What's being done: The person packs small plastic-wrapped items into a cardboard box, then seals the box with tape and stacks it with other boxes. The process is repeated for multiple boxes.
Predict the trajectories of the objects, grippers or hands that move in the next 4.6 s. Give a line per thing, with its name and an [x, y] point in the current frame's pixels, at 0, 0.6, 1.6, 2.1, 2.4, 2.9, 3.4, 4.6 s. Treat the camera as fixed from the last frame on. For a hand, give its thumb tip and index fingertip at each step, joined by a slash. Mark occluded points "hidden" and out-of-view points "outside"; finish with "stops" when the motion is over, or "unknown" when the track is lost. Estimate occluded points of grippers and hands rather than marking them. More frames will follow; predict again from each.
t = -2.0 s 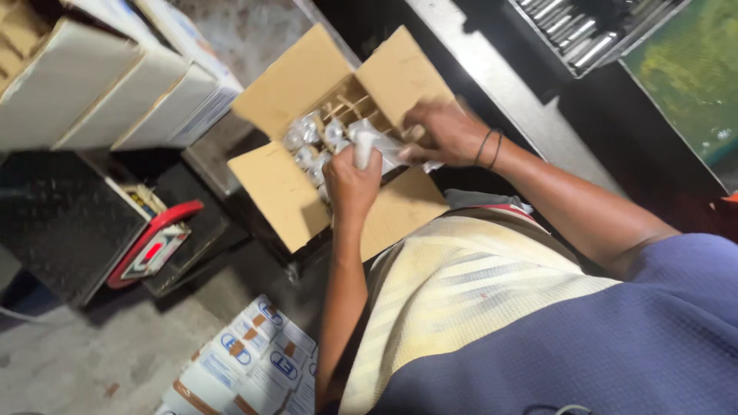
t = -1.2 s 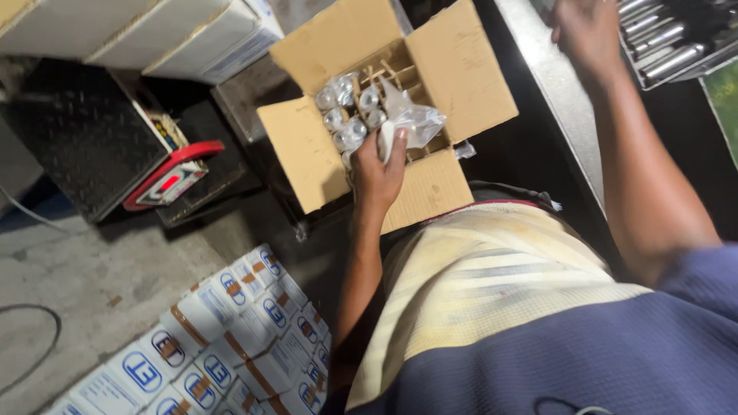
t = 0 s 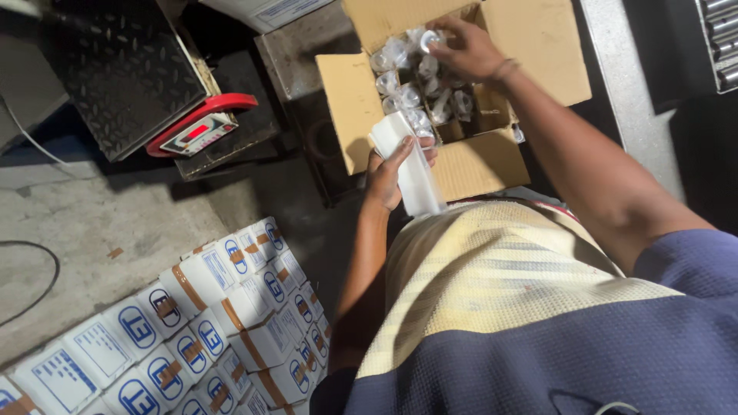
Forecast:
stack of white plastic bags: [409, 165] [449, 150] [472, 104] [444, 88] [457, 102] [517, 108] [401, 175] [405, 177]
clear plastic bag: hidden [482, 132] [543, 127] [477, 91] [504, 81] [477, 83] [404, 53] [403, 53]
shiny metal cylinder: hidden hidden hidden hidden hidden [490, 84] [411, 58] [404, 61]
left hand: [409, 141]/[419, 136] [443, 116]/[447, 109] [511, 98]/[489, 88] [471, 91]/[455, 100] [487, 96]/[471, 105] [508, 105]/[505, 98] [389, 135]/[394, 145] [401, 156]/[413, 142]
right hand: [422, 56]/[428, 30] [479, 109]/[480, 115] [570, 100]/[576, 112] unknown

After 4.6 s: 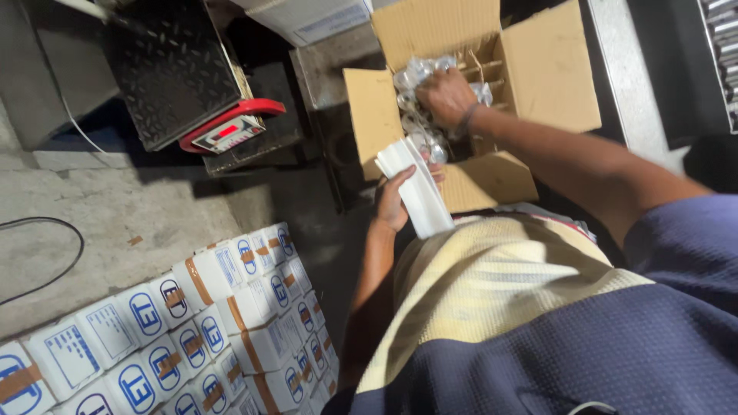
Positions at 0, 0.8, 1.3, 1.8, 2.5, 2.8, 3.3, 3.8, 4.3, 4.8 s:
stack of white plastic bags: [415, 189] [483, 122] [468, 120] [481, 114] [415, 172] [426, 171] [489, 110] [480, 117] [493, 118] [432, 159]
clear plastic bag: hidden [508, 128] [498, 117] [514, 107] [471, 145] [460, 150] hidden hidden hidden hidden
shiny metal cylinder: hidden hidden hidden hidden [484, 144] [460, 150] hidden hidden hidden hidden
clear plastic bag: hidden hidden hidden hidden hidden hidden [521, 135] [515, 110] [532, 108] [547, 163]
shiny metal cylinder: hidden hidden hidden hidden hidden hidden hidden hidden [575, 127] [550, 154]
left hand: [413, 169]/[426, 157] [496, 129]/[477, 125] [490, 122]/[469, 132] [500, 116]/[489, 126] [417, 137]/[420, 138] [434, 148]/[441, 142] [507, 120]/[501, 123] [499, 116]/[487, 116] [514, 115]/[510, 117] [447, 125]/[451, 135]
right hand: [428, 94]/[422, 88] [518, 148]/[528, 113] unknown

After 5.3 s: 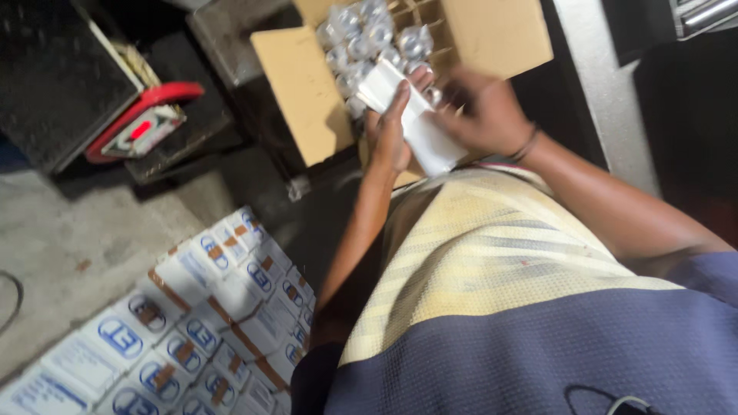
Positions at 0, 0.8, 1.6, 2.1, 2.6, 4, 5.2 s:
stack of white plastic bags: [409, 118] [463, 50] [442, 76] [442, 99] [382, 147] [429, 65] [400, 74]
clear plastic bag: hidden [486, 90] [481, 62] [470, 79] [402, 18] hidden hidden
shiny metal cylinder: hidden hidden hidden [475, 72] [408, 12] hidden hidden
clear plastic bag: hidden hidden hidden hidden hidden [480, 90] [435, 82]
left hand: [408, 89]/[415, 75] [481, 63]/[475, 64] [466, 65]/[456, 75] [460, 81]/[465, 75] [375, 105]/[377, 111] [459, 57]/[451, 54] [419, 68]/[403, 80]
right hand: [451, 97]/[453, 78] [504, 91]/[510, 66] unknown

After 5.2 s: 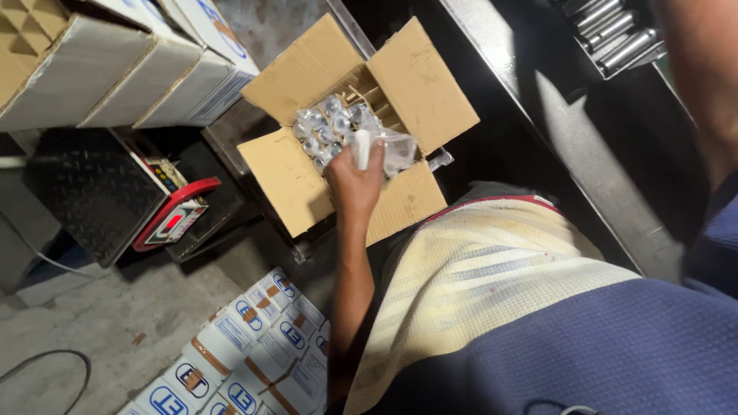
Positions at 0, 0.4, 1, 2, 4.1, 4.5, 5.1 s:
stack of white plastic bags: [362, 149] [372, 143] [364, 192] [379, 187] [385, 152] [376, 156] [366, 181]
clear plastic bag: [393, 150] [401, 123] [385, 136] [341, 97] stops
shiny metal cylinder: hidden [486, 18] [405, 131] [344, 89] [346, 96] stops
left hand: [375, 142]/[367, 153] [382, 132]/[383, 143] [352, 151]/[361, 157] [376, 162]/[385, 152] [396, 145]/[388, 158] [387, 148]/[385, 153] [361, 147]/[373, 155]

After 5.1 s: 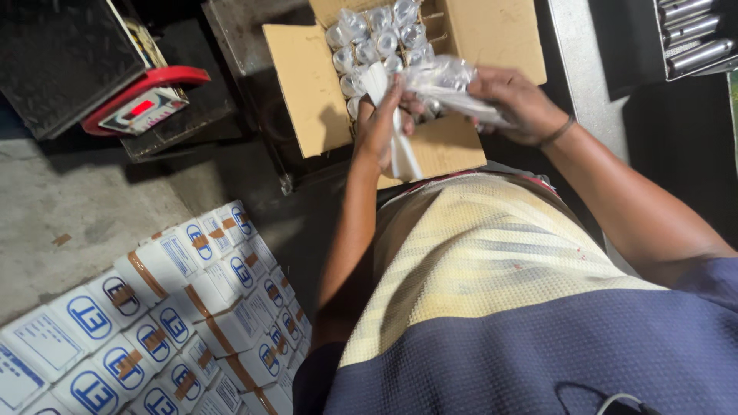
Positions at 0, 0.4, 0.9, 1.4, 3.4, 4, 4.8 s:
stack of white plastic bags: [390, 121] [392, 138] [425, 122] [440, 83] [430, 82] [388, 139] [419, 119]
clear plastic bag: [447, 88] [457, 107] hidden hidden hidden hidden hidden
shiny metal cylinder: [452, 78] [454, 100] hidden hidden hidden hidden hidden
clear plastic bag: hidden hidden [429, 87] [485, 79] [473, 64] [432, 101] hidden
left hand: [397, 79]/[406, 94] [400, 100]/[400, 102] [409, 89]/[418, 80] [457, 86]/[453, 98] [450, 73]/[443, 71] [397, 90]/[405, 101] [415, 82]/[421, 82]
right hand: [468, 92]/[451, 82] [449, 116]/[443, 99] [451, 87]/[449, 75] [507, 87]/[504, 40] unknown

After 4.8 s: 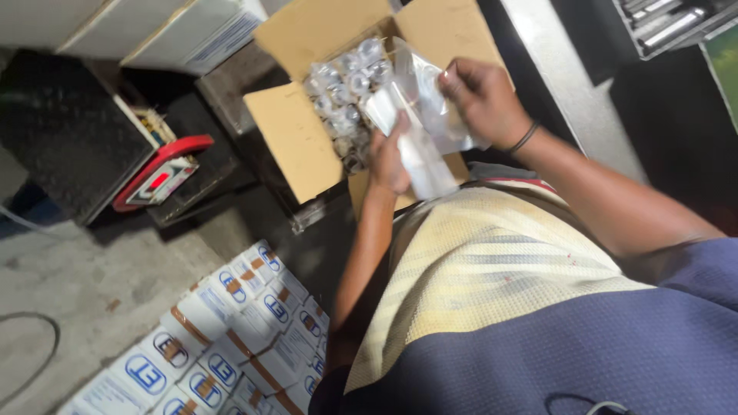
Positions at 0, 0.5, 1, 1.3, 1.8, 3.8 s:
stack of white plastic bags: [407, 142] [404, 101] [413, 109] [431, 117] [382, 162] [410, 104]
clear plastic bag: [432, 98] [422, 108] [446, 96] [441, 92] [410, 88] hidden
shiny metal cylinder: hidden hidden hidden [466, 109] [415, 81] hidden
left hand: [396, 110]/[403, 107] [422, 109]/[411, 109] [428, 101]/[420, 102] [442, 115]/[441, 104] [373, 123]/[381, 131] [428, 98]/[424, 100]
right hand: [436, 94]/[439, 99] [547, 49]/[574, 0] outside/[680, 1] [499, 124]/[496, 109] [418, 97]/[408, 65] [612, 6]/[614, 2]

